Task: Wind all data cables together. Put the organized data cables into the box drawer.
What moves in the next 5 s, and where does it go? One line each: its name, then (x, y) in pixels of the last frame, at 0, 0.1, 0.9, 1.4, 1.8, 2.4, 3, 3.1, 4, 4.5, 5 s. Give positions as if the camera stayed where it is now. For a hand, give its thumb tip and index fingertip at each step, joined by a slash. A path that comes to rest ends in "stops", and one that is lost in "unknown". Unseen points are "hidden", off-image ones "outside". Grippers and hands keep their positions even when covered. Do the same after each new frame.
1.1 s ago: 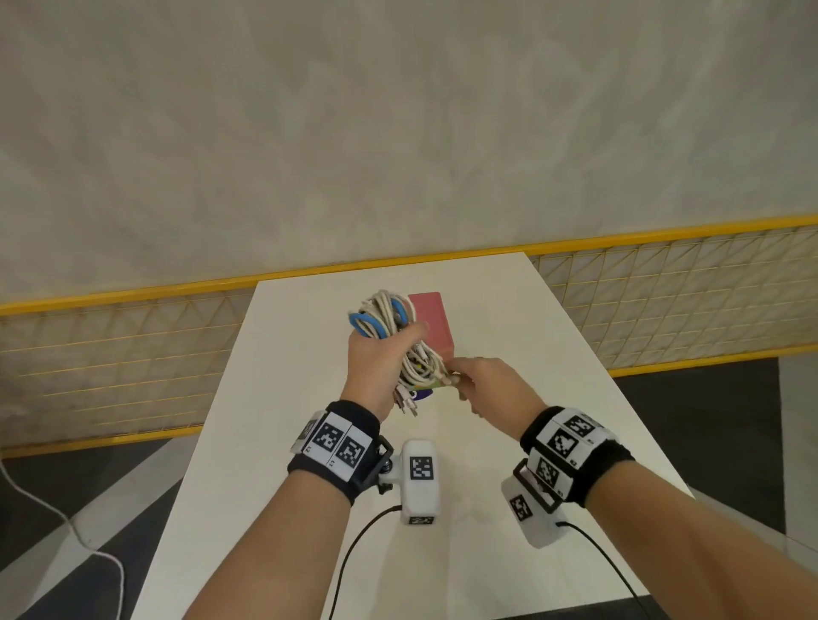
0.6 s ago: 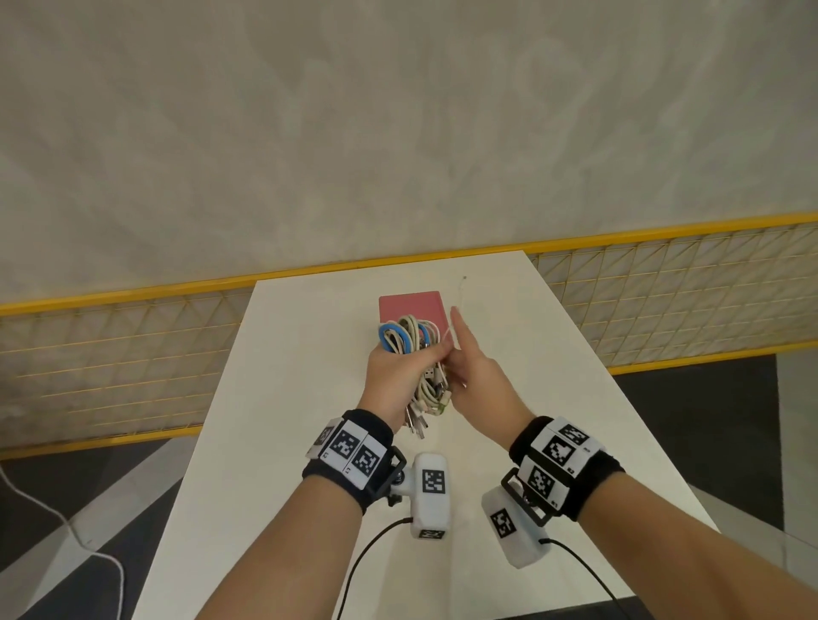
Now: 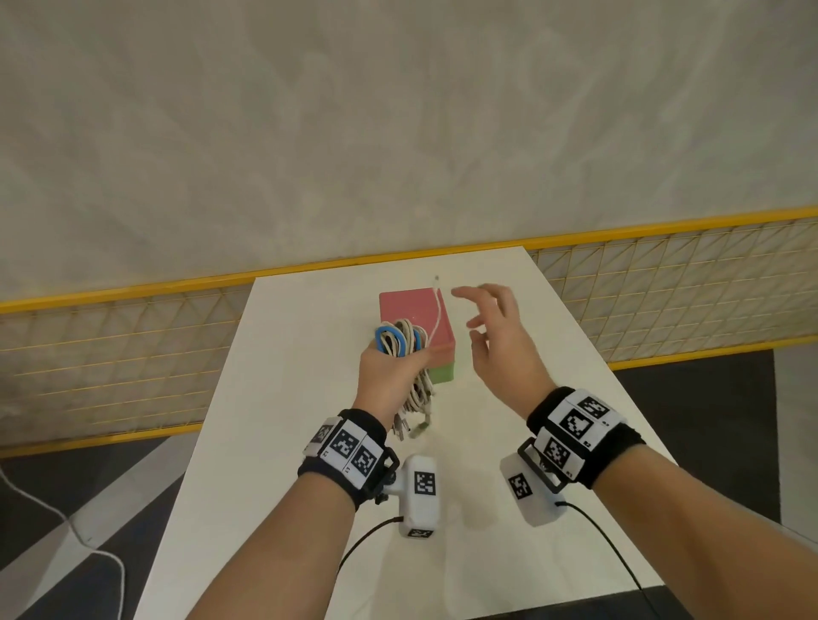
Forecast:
bundle of white and blue data cables: (408, 364) (410, 366) (408, 373) (376, 358) (438, 381) (418, 361) (404, 381) (404, 381) (437, 382) (432, 380) (427, 379)
green drawer with yellow handle: (440, 373) (440, 373) (440, 373) (440, 373) (440, 373) (440, 373) (431, 373) (429, 379) (428, 397) stops
left hand: (431, 352)/(415, 349) (441, 353)/(421, 348) (436, 364)/(415, 348) (396, 345)/(380, 340) (472, 374)/(458, 366) (437, 370)/(411, 335) (397, 409)/(405, 336) (397, 410)/(406, 336) (432, 396)/(426, 379) (440, 418)/(424, 404) (437, 406)/(417, 394)
right hand: (481, 334)/(455, 291) (473, 330)/(443, 294) (446, 361)/(420, 364) (434, 400)/(423, 394) (471, 381)/(448, 371) (488, 376)/(484, 349) (415, 384)/(434, 374) (421, 399)/(441, 388) (457, 408)/(459, 353) (435, 415)/(431, 370) (443, 410)/(432, 371)

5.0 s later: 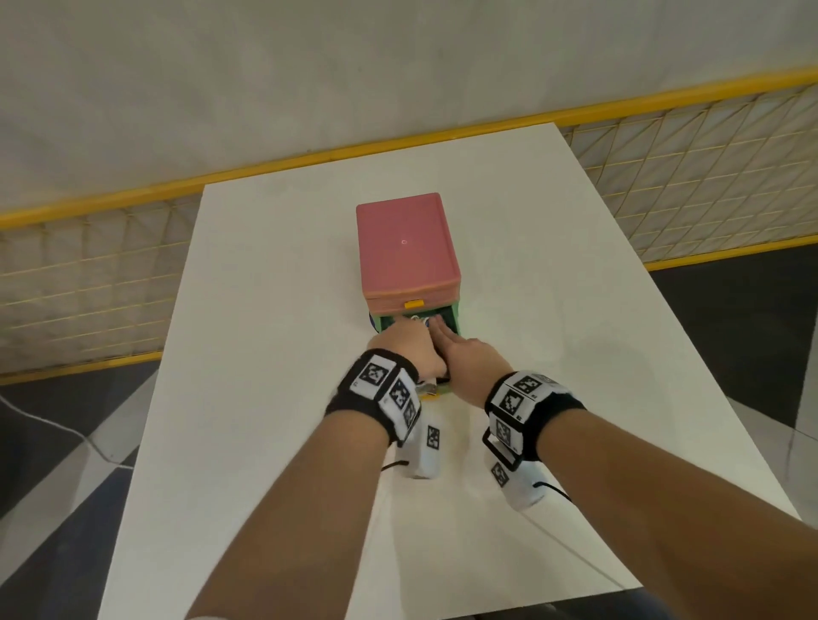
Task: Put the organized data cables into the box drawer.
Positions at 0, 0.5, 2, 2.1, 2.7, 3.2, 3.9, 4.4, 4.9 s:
bundle of white and blue data cables: (423, 326) (426, 326) (418, 333) (418, 335) (416, 346) (408, 324) (408, 324) (408, 324) hidden
green drawer with yellow handle: (426, 349) (426, 349) (426, 349) (426, 349) (426, 349) (420, 335) (418, 331) (419, 325) (417, 318)
left hand: (436, 360)/(412, 341) (446, 363)/(398, 323) (417, 361)/(422, 323) (412, 357)/(424, 331) (363, 322)/(383, 273) (367, 326)/(385, 267) stops
right hand: (445, 363)/(430, 313) (449, 363)/(423, 322) (437, 385)/(425, 334) (432, 385)/(424, 335) (441, 368)/(424, 333) (443, 341)/(430, 336) (439, 338)/(428, 316) (425, 335)/(445, 296) (416, 322)/(461, 257)

